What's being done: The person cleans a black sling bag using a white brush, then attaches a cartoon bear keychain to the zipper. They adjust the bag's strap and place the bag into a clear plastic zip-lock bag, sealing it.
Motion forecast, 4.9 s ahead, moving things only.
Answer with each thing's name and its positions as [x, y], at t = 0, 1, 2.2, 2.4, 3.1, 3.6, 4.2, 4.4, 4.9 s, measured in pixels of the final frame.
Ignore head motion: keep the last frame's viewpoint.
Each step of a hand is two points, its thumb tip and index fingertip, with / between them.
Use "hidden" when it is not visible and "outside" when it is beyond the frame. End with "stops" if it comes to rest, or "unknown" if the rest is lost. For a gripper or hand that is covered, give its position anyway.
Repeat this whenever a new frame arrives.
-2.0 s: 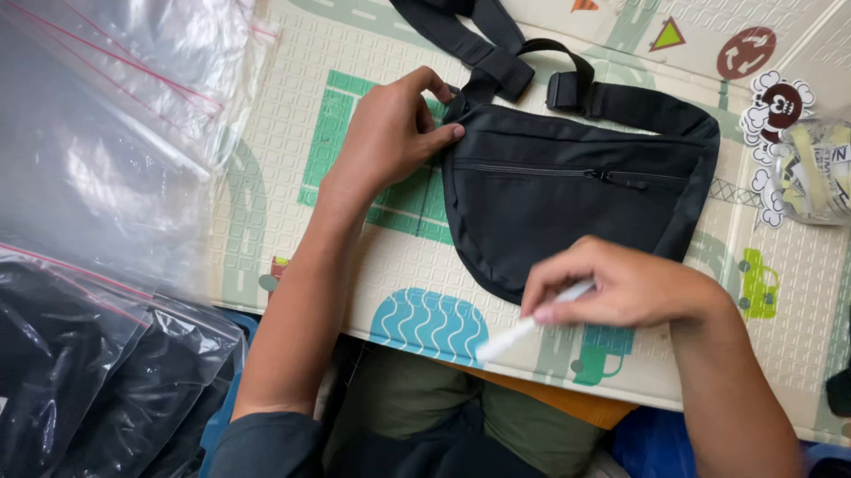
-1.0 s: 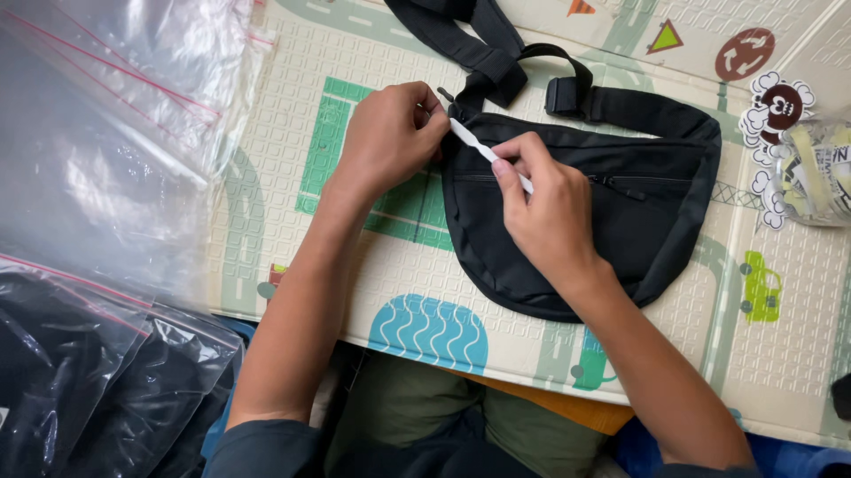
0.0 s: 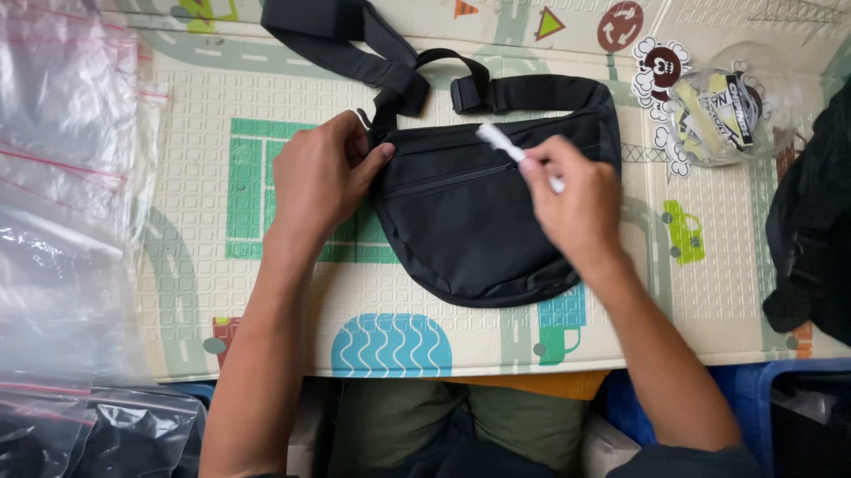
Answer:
black sling bag: [492, 206] [510, 194] [496, 201] [503, 196] [505, 199] [499, 210] [504, 204] [500, 203] [497, 215]
white toothbrush: [519, 157] [430, 212] [540, 172] [439, 242] [477, 285] [471, 162] [451, 202] [498, 274] [483, 192]
left hand: [385, 153]/[358, 156] [396, 155]/[369, 158] [395, 153]/[367, 162] [396, 153]/[368, 162] [402, 134]/[370, 142] [396, 204]/[371, 208] [374, 194]/[380, 202] [368, 190]/[373, 200] [392, 191]/[386, 164]
right hand: [526, 164]/[528, 160] [439, 217]/[441, 218] [545, 178]/[548, 179] [448, 246]/[450, 249] [478, 290]/[477, 290] [476, 162]/[473, 157] [448, 205]/[443, 202] [495, 274]/[491, 275] [498, 193]/[487, 190]

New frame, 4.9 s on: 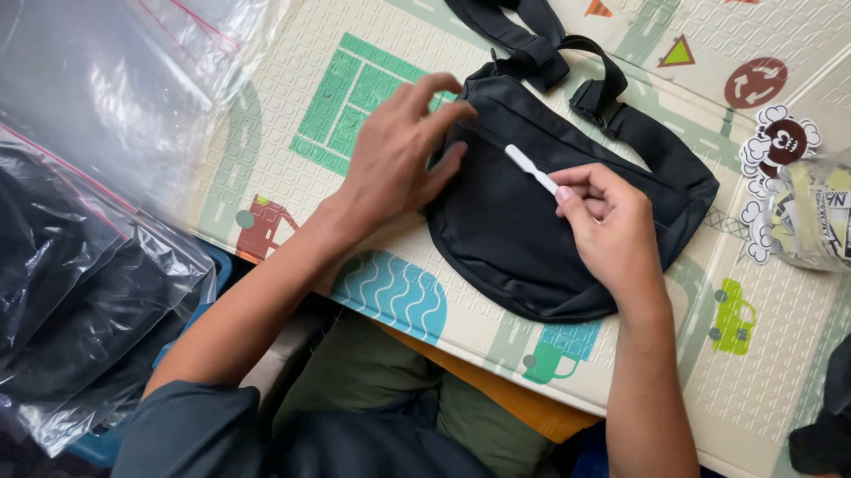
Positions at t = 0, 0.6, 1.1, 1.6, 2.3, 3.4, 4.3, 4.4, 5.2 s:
black sling bag: [552, 206] [560, 198] [560, 190] [565, 174] [558, 180] [560, 186] [561, 191] [563, 191] [555, 190]
white toothbrush: [548, 183] [521, 254] [568, 185] [554, 210] [535, 263] [553, 278] [702, 289] [746, 268] [720, 233]
left hand: [463, 144]/[468, 113] [466, 163]/[486, 130] [478, 175]/[492, 110] [482, 233]/[485, 224] [456, 240]/[471, 244] [485, 223]/[518, 182] [498, 248]/[536, 157] [499, 247]/[536, 157] [508, 249]/[536, 158]
right hand: [562, 189]/[552, 183] [527, 256]/[519, 250] [583, 192]/[571, 174] [569, 211]/[555, 206] [540, 265]/[531, 270] [569, 280]/[561, 276] [709, 269]/[722, 259] [758, 273]/[790, 260] [729, 242]/[729, 238]

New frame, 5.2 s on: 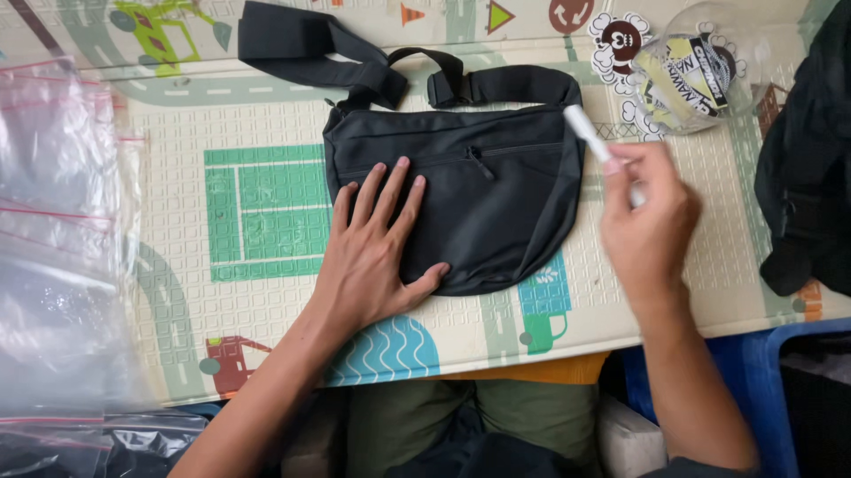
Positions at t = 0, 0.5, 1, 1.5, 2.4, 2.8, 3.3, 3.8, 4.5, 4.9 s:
black sling bag: [455, 197] [455, 197] [457, 191] [462, 192] [463, 197] [454, 191] [457, 150] [430, 236] [435, 229] [426, 235]
white toothbrush: [605, 157] [582, 145] [545, 196] [594, 209] [584, 207] [650, 165] [656, 171] [661, 176] stops
left hand: [447, 267]/[423, 179] [450, 268]/[424, 176] [451, 267]/[424, 177] [452, 272]/[422, 180] [441, 270]/[424, 178] [561, 263]/[547, 218] [367, 175]/[359, 154] [314, 203]/[296, 157] [381, 104]/[387, 31] [504, 134]/[520, 103]
right hand: [617, 160]/[614, 157] [592, 149]/[592, 147] [553, 198]/[547, 198] [600, 211]/[597, 208] [595, 219]/[584, 201] [650, 184]/[655, 163] [641, 138]/[597, 115] [510, 126]/[519, 106] [530, 116]/[553, 107] [535, 115]/[546, 70]

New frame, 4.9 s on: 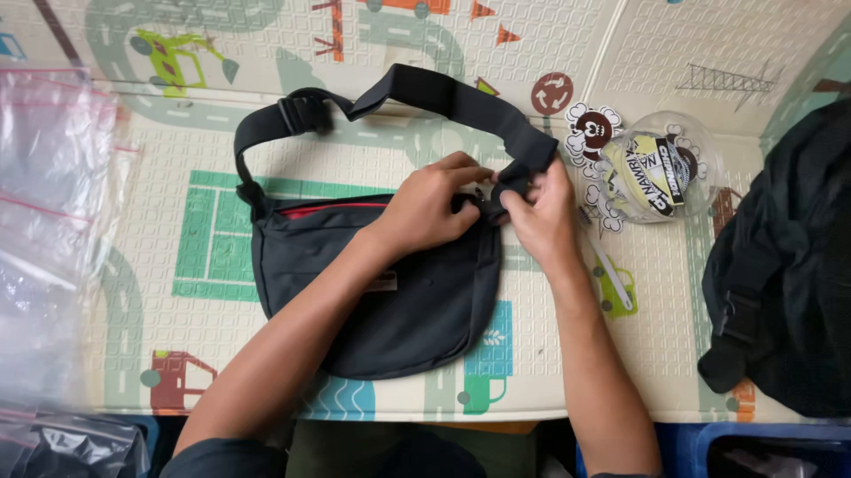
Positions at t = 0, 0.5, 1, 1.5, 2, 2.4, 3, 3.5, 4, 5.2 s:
clear plastic jar with labels: [658, 169] [658, 169] [658, 169] [649, 179] [636, 198] [632, 201] [632, 202] [642, 198] stops
left hand: [470, 206]/[489, 179] [479, 205]/[484, 195] [479, 200]/[485, 189] [483, 200]/[492, 192] [482, 203]/[493, 195] [482, 203]/[493, 195] [483, 202]/[492, 194] [483, 201]/[493, 196] [483, 200]/[488, 196] [481, 192]/[479, 187]
right hand: [504, 191]/[518, 153] [545, 148]/[545, 139] [580, 145]/[575, 133] [645, 180]/[650, 157] [666, 182]/[664, 153] [651, 191]/[649, 171] [651, 183]/[646, 179] [650, 201]/[635, 191] [681, 159]/[684, 142] [515, 175]/[505, 165]

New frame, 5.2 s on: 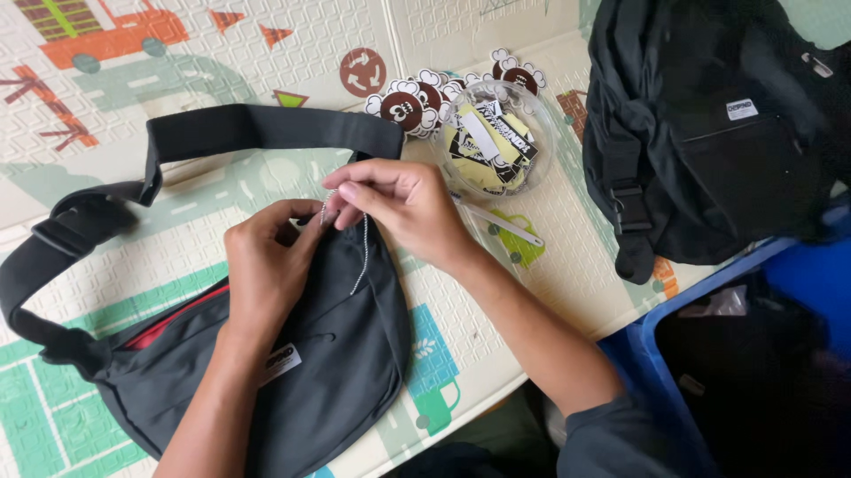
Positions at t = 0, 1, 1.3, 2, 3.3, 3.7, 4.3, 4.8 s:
black sling bag: [266, 361] [286, 355] [290, 354] [290, 356] [287, 360] [289, 357] [280, 357] [257, 369]
small metal ball chain: [363, 246] [354, 233] [352, 250] [342, 215] [362, 243] [378, 253] [329, 218] [335, 205]
left hand: [326, 213]/[323, 209] [320, 211]/[323, 206] [321, 212]/[322, 208] [313, 207]/[318, 204] [314, 210]/[313, 209] [329, 231]/[320, 208] [296, 218]/[285, 183] [246, 196]/[215, 185]
right hand: [338, 188]/[325, 181] [324, 201]/[313, 173] [316, 221]/[299, 210] [347, 204]/[350, 210] [331, 216]/[327, 221] [335, 218]/[333, 221] [330, 213]/[325, 212] [335, 191]/[328, 186]

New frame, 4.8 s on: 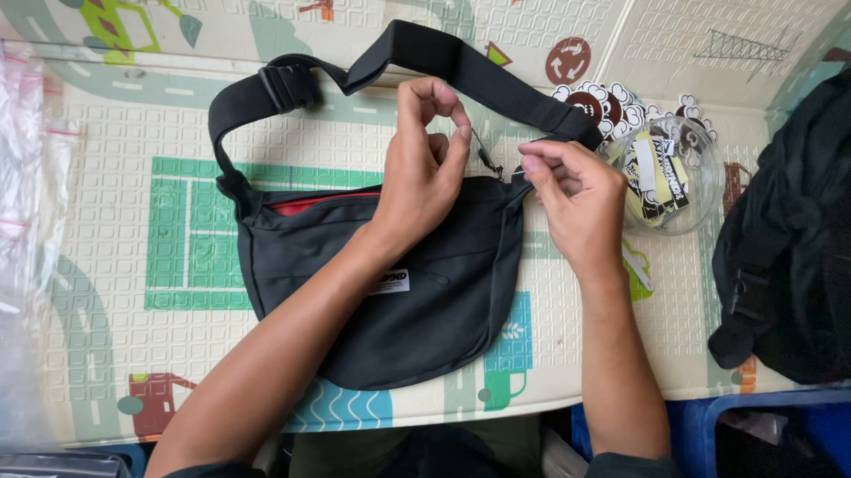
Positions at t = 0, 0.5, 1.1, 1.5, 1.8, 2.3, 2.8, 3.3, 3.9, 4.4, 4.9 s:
small metal ball chain: [519, 170] [521, 167] [527, 183] [531, 175] [530, 162] [526, 152] [521, 150] [516, 150] [511, 137] [509, 168] [524, 152]
cartoon bear keychain tag: hidden hidden hidden hidden [617, 128] [587, 163] [588, 159] [568, 166] [563, 152] [580, 149] [580, 150]
left hand: [464, 127]/[451, 105] [516, 174]/[502, 119] [513, 167]/[518, 166] [514, 163]/[520, 161] [514, 164]/[520, 164] [507, 151]/[515, 151] [505, 149]/[511, 144] [501, 148]/[508, 141] [501, 142]/[509, 134] [499, 136]/[508, 123] [515, 161]/[520, 149]
right hand: [528, 157]/[521, 151] [514, 159]/[512, 163] [622, 130]/[618, 110] [573, 162]/[595, 112] [595, 149]/[642, 85] [591, 149]/[591, 166] [582, 149]/[587, 156] [570, 155]/[567, 151] [568, 142]/[559, 134] [589, 142]/[589, 130] [586, 140]/[577, 134]

